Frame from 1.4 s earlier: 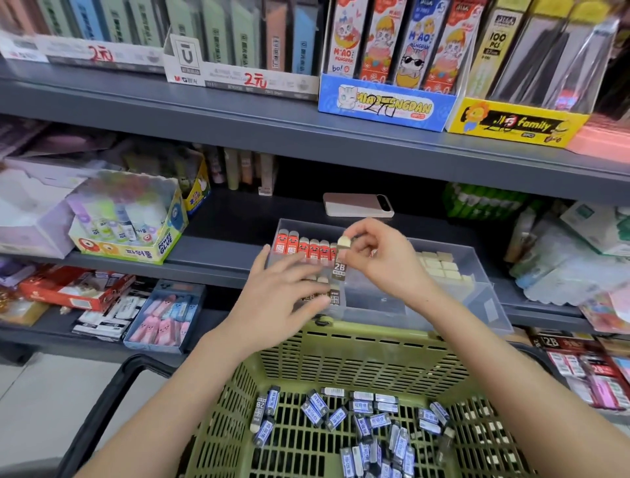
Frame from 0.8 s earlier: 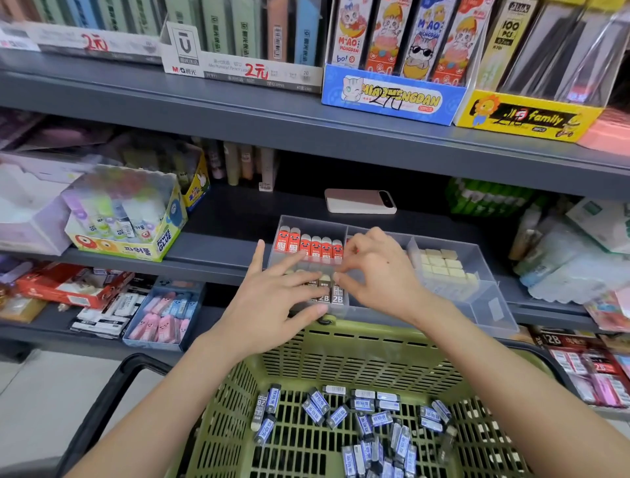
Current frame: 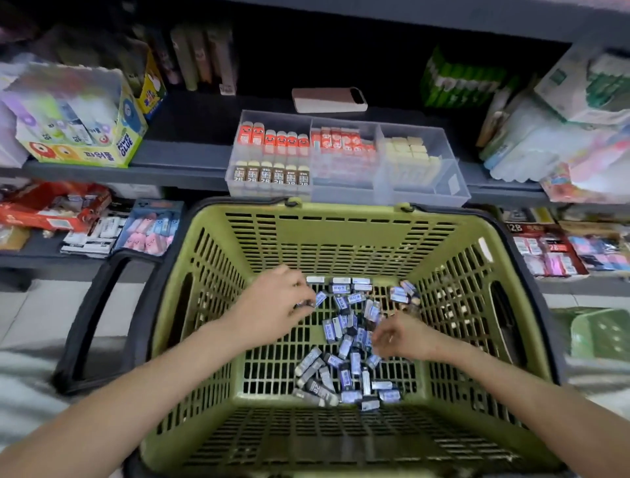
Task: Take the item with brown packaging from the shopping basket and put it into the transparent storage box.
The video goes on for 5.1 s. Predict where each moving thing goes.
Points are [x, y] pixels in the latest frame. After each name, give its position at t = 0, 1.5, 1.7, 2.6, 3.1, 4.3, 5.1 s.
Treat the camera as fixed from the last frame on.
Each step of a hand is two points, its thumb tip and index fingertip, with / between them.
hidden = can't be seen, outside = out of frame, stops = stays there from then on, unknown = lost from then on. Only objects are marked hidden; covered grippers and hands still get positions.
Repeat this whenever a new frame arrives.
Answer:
bunch of brown 2B erasers: hidden [269, 264] [266, 265] [301, 290] [297, 281] [178, 152] [180, 154]
brown 2B eraser: [412, 306] [412, 306] [412, 306] [400, 288] hidden hidden hidden
left hand: [315, 307]/[317, 298] [273, 248]/[278, 241] [272, 251]/[280, 231] [322, 282]/[327, 274] [315, 273]/[318, 259] [177, 122]/[189, 123] [192, 127]/[198, 124]
right hand: [372, 351]/[372, 349] [312, 365]/[319, 350] [312, 375]/[315, 352] [396, 275]/[395, 274] [407, 315]/[401, 289] [238, 167]/[243, 166] [266, 109]/[260, 106]

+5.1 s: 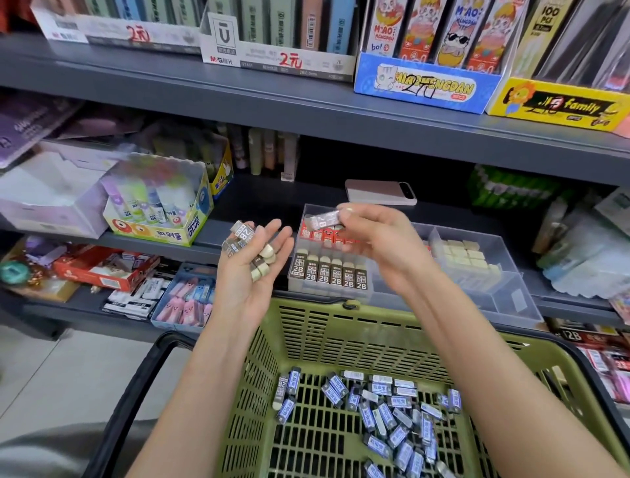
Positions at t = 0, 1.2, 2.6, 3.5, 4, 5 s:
bunch of brown 2B erasers: [250, 249] [265, 250] [269, 251] [256, 259] [253, 253] [259, 269]
brown 2B eraser: hidden hidden hidden [352, 250] [338, 268] hidden
left hand: [267, 228]/[269, 221] [273, 228]/[280, 228] [290, 239]/[284, 220] [266, 238]/[263, 224] [253, 232]/[256, 231] [261, 233]/[265, 238]
right hand: [338, 217]/[333, 213] [304, 244]/[302, 234] [311, 224]/[305, 228] [351, 250]/[352, 238] [339, 257]/[332, 256] [368, 234]/[365, 222]

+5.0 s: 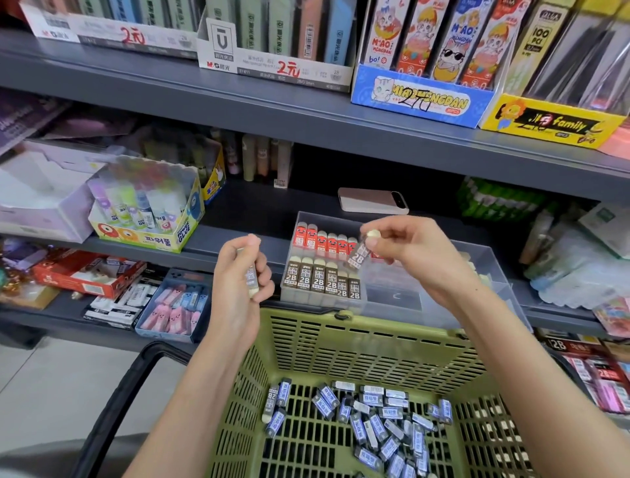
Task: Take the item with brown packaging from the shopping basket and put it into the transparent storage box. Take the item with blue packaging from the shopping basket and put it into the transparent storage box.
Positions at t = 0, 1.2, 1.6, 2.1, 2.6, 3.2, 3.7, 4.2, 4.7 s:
brown 2B eraser: hidden [325, 259] [376, 254] [356, 270] [356, 284] stops
brown 2B eraser: [270, 404] [270, 404] [270, 404] [270, 404] [270, 404] [270, 404] [282, 398] [294, 392] [296, 399]
left hand: [254, 241]/[258, 245] [305, 252]/[311, 242] [357, 311]/[355, 294] [346, 302]/[345, 293] [346, 302]/[346, 293] [324, 305]/[323, 299] [282, 414]/[271, 385] [311, 397]/[296, 384] [296, 390]/[309, 383]
right hand: [363, 243]/[359, 232] [326, 272]/[331, 265] [368, 250]/[366, 248] [349, 262]/[358, 245] [353, 261]/[351, 255] [399, 390]/[395, 386] [386, 425]/[387, 426] [390, 457]/[408, 405] [396, 452]/[400, 411]

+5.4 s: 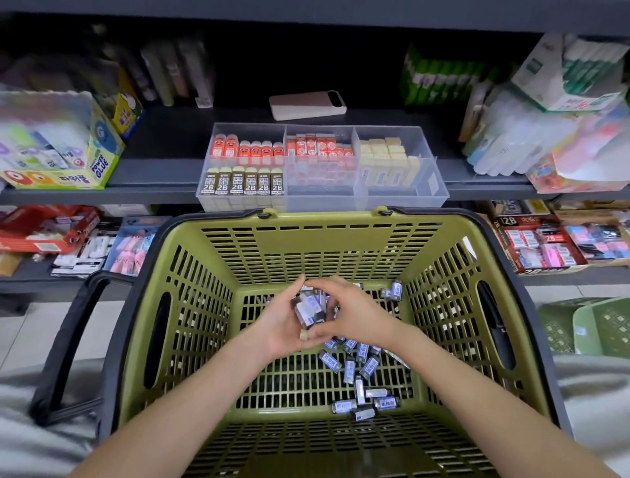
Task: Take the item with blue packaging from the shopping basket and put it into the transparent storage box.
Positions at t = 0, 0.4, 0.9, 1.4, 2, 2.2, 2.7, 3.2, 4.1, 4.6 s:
brown 2B eraser: [398, 359] [398, 359] [394, 350] [287, 190] [212, 185] [201, 176] hidden hidden hidden hidden
brown 2B eraser: [281, 310] [297, 314] hidden hidden hidden hidden hidden hidden hidden hidden
bunch of blue erasers: [309, 309] [309, 304] [307, 300] [192, 191] [152, 182] [152, 178] [205, 176] [218, 154] [226, 168] [226, 172]
blue-sleeved black eraser: hidden hidden hidden hidden hidden hidden [297, 140] [310, 184] hidden hidden
left hand: [309, 276]/[330, 301] [314, 271]/[332, 297] [330, 283]/[329, 294] [198, 153]/[214, 164] [139, 145]/[163, 151] [131, 136]/[169, 141] [214, 124]/[249, 148] [227, 108]/[255, 130] [239, 128]/[264, 146] [236, 132]/[261, 147]
right hand: [308, 336]/[300, 282] [379, 334]/[379, 328] [383, 342]/[382, 334] [274, 172]/[290, 158] [199, 166]/[215, 168] [190, 133]/[199, 149] [287, 138]/[287, 141] [297, 182]/[316, 185] [306, 183]/[302, 196] [297, 188]/[302, 206]

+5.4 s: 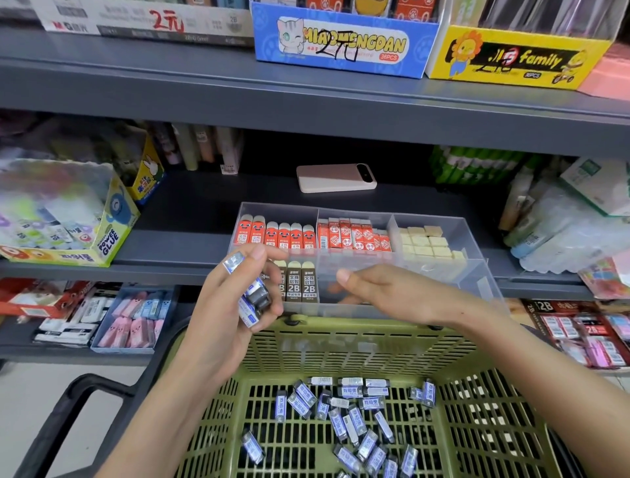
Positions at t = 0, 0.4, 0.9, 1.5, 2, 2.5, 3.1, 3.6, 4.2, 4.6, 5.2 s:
brown 2B eraser: hidden hidden hidden hidden hidden hidden [275, 297] [284, 308] [291, 286] [306, 246] [249, 271]
bunch of blue erasers: [250, 294] [247, 293] [269, 303] [290, 318] [279, 309] [275, 303] [263, 317] [268, 329] hidden hidden hidden
blue-sleeved black eraser: hidden hidden hidden [311, 276] [341, 289] [335, 298] stops
blue-sleeved black eraser: hidden hidden hidden hidden hidden [286, 280] [348, 255] [333, 291] stops
blue-sleeved black eraser: hidden hidden hidden hidden hidden hidden hidden hidden [274, 331] [239, 305] [194, 271]
left hand: [266, 249]/[290, 260] [264, 249]/[286, 260] [287, 260]/[308, 274] [299, 265]/[326, 282] [303, 286]/[317, 262] [288, 270]/[302, 255] [268, 260]/[293, 268] [286, 276]/[303, 272] [280, 268]/[296, 264] [195, 241]/[219, 255] [183, 250]/[170, 230]
right hand: [337, 269]/[324, 287] [334, 264]/[329, 285] [334, 272]/[327, 296] [309, 277]/[306, 276] [338, 288]/[343, 277] [337, 279]/[358, 300] [357, 257]/[362, 249] [336, 286]/[344, 290] [290, 298]/[289, 305] [304, 231]/[316, 224] [239, 231]/[256, 253]

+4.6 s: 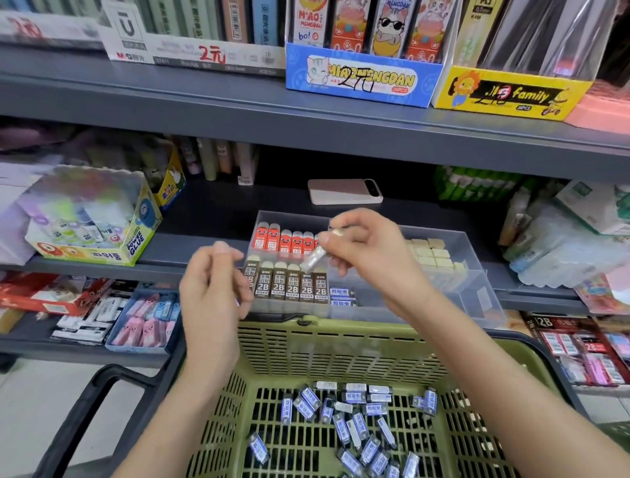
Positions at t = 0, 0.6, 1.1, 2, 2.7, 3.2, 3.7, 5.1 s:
brown 2B eraser: [320, 251] [266, 273] hidden hidden hidden hidden hidden hidden
blue-sleeved black eraser: [258, 302] [216, 271] [306, 278] [342, 280] stops
left hand: [223, 242]/[244, 255] [210, 251]/[201, 232] [303, 277]/[299, 241] [320, 308]/[315, 265] [320, 312]/[315, 270] [327, 436]/[332, 383] [328, 421]/[329, 375] [359, 408]/[370, 408]
right hand: [319, 237]/[330, 231] [258, 236]/[273, 256] [307, 291]/[304, 285] [347, 274]/[353, 281] [357, 273]/[356, 280] [370, 431]/[380, 384] [371, 427]/[383, 399] [385, 403]/[382, 391]

